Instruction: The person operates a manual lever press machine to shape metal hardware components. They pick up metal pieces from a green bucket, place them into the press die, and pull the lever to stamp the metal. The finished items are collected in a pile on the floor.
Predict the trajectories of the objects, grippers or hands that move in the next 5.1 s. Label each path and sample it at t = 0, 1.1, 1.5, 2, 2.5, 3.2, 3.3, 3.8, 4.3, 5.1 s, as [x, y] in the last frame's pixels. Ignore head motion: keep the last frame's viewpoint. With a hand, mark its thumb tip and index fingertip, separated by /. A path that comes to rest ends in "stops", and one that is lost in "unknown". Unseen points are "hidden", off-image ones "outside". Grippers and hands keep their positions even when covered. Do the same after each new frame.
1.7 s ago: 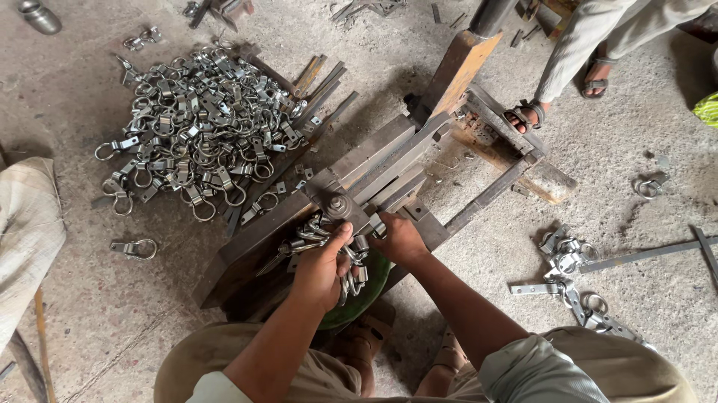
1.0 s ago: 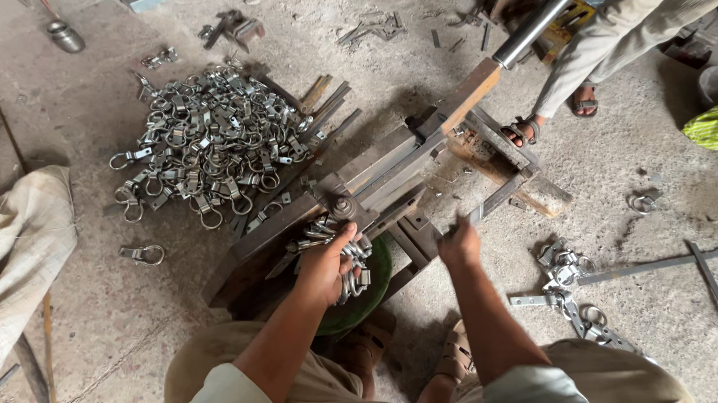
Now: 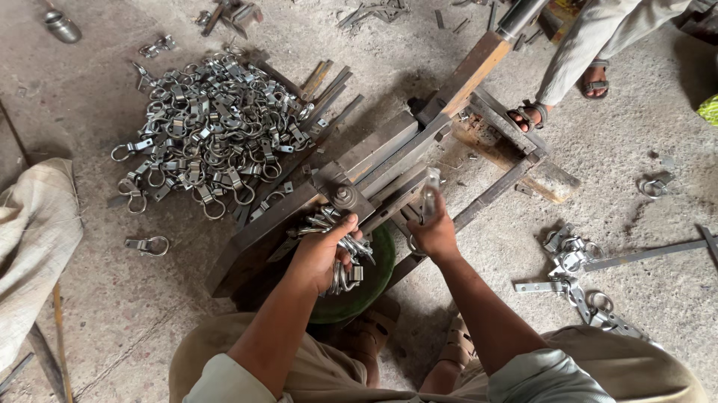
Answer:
metal ring clamp: [430, 197] [401, 210] [389, 219] [385, 225] [390, 226] [404, 204] [397, 208] [388, 220] [387, 218] outside
right hand: [410, 223]/[431, 190] [399, 242]/[408, 205] [389, 248]/[393, 206] [384, 252]/[388, 205] [392, 250]/[397, 220] [399, 224]/[411, 206] [391, 228]/[402, 207] [381, 238]/[391, 209] [379, 236]/[390, 207] [448, 175]/[451, 154]

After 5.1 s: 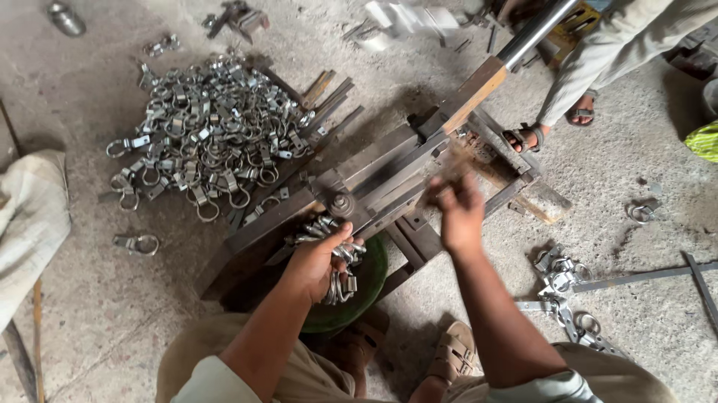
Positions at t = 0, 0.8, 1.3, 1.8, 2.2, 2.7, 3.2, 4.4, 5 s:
bunch of metal ring clamps: [334, 256] [341, 273] [348, 286] [348, 284] [348, 286] stops
metal ring clamp: hidden [381, 258] [393, 225] [381, 240] [382, 238] [381, 237] [383, 240] [401, 220] [382, 231]
left hand: [346, 226]/[351, 237] [344, 233]/[347, 257] [346, 244]/[348, 276] [346, 247]/[345, 278] [349, 249]/[347, 281] [350, 251]/[347, 280] [352, 251]/[349, 281] [356, 264]/[351, 286] [367, 272]/[362, 295]
right hand: [443, 191]/[446, 171] [384, 258]/[377, 240] [389, 250]/[399, 212] [377, 261]/[382, 223] [375, 258]/[384, 221] [377, 258]/[382, 223] [377, 258]/[383, 223] [393, 242]/[409, 222] [372, 241]/[384, 220]

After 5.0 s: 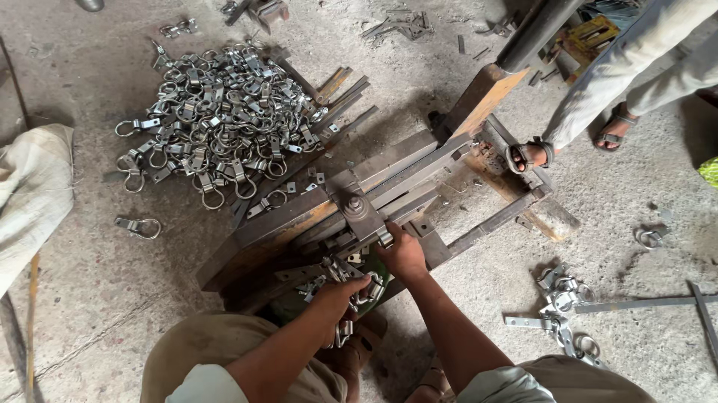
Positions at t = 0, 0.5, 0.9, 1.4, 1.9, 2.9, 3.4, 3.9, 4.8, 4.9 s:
metal ring clamp: [385, 236] [384, 239] [389, 234] [454, 153] hidden hidden hidden hidden hidden hidden
metal ring clamp: hidden hidden hidden hidden [382, 283] [392, 242] [388, 244] [410, 225] [387, 237] [387, 237]
left hand: [368, 277]/[361, 300] [367, 276]/[360, 298] [362, 274]/[364, 296] [367, 276]/[371, 292] [381, 289]/[380, 300] [370, 284]/[380, 293] [370, 282]/[379, 292] [368, 281]/[377, 294] stops
right hand: [374, 246]/[387, 225] [371, 249]/[386, 226] [379, 246]/[392, 224] [478, 196]/[476, 174] [379, 266]/[372, 265] [385, 260]/[393, 223] [381, 264]/[389, 224] [402, 248]/[419, 237] [377, 253]/[390, 229] [377, 254]/[391, 229]

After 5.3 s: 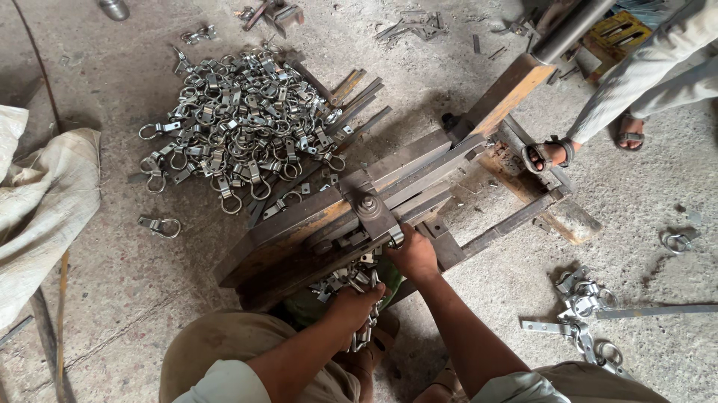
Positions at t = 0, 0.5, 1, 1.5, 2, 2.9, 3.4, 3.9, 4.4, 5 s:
metal ring clamp: [396, 235] [475, 267] [312, 14] [278, 93] stops
metal ring clamp: hidden hidden hidden [403, 290] [414, 230] [399, 242] [423, 229] [401, 231] stops
left hand: [382, 285]/[382, 302] [384, 291]/[388, 300] [394, 298]/[400, 295] [395, 309]/[402, 302] [391, 303]/[400, 304] [389, 301]/[395, 302] [374, 282]/[390, 312] [380, 287]/[386, 316] stops
right hand: [385, 250]/[401, 229] [484, 239]/[477, 244] [400, 254]/[398, 262] [396, 272]/[388, 274] [410, 253]/[424, 222] [392, 258]/[407, 240] [413, 250]/[434, 229] [391, 245]/[407, 222] stops

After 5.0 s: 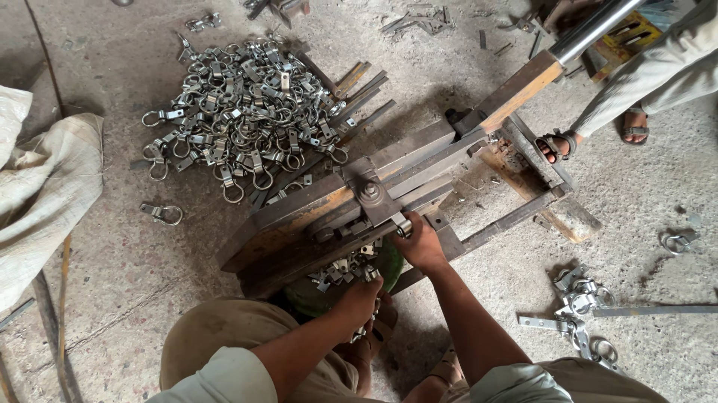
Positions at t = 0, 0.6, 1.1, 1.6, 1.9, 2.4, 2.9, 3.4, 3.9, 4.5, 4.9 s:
bunch of metal ring clamps: [369, 293] [385, 286] [378, 308] [387, 307] [382, 304] [382, 305] [381, 307] [380, 307] [382, 306] stops
metal ring clamp: [402, 225] [452, 69] hidden hidden hidden hidden hidden hidden hidden hidden hidden
metal ring clamp: hidden hidden [394, 274] [429, 224] [409, 218] [402, 228] [423, 217] [401, 219] [397, 229] [403, 225] [494, 230]
left hand: [378, 278]/[386, 306] [390, 288]/[389, 308] [397, 303]/[386, 303] [404, 319]/[392, 300] [406, 315]/[394, 303] [404, 317]/[394, 306] [405, 318]/[392, 307] [404, 319]/[393, 309] [402, 319]/[391, 307] [379, 312]/[393, 307] [384, 311]/[392, 306]
right hand: [390, 235]/[407, 214] [495, 179]/[508, 161] [391, 254]/[389, 256] [422, 236]/[427, 226] [401, 235]/[407, 220] [396, 239]/[399, 221] [415, 244]/[431, 219] [390, 237]/[402, 212] [383, 242]/[400, 218] [393, 240]/[408, 213] [503, 203]/[488, 201]

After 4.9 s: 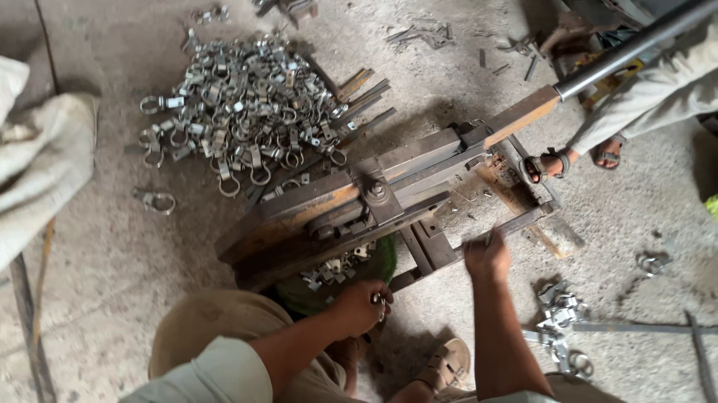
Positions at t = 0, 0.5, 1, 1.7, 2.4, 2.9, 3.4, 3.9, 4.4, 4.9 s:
metal ring clamp: [489, 240] [323, 58] [298, 106] stops
metal ring clamp: hidden hidden [414, 258] [399, 235] [402, 236] [403, 235] [433, 216] [407, 223] [398, 230] [400, 228]
left hand: [381, 308]/[389, 305] [390, 291]/[398, 291] [384, 311]/[396, 312] [382, 308]/[395, 310] [383, 306]/[393, 310] [383, 306]/[391, 309] [392, 308]/[395, 295] [394, 312]/[393, 306] stops
right hand: [500, 214]/[485, 212] [385, 256]/[375, 275] [418, 248]/[417, 246] [390, 248]/[404, 222] [393, 254]/[406, 226] [398, 257]/[410, 227] [419, 236]/[438, 221] [396, 238]/[412, 216] [387, 243]/[403, 220] [388, 241]/[404, 215]

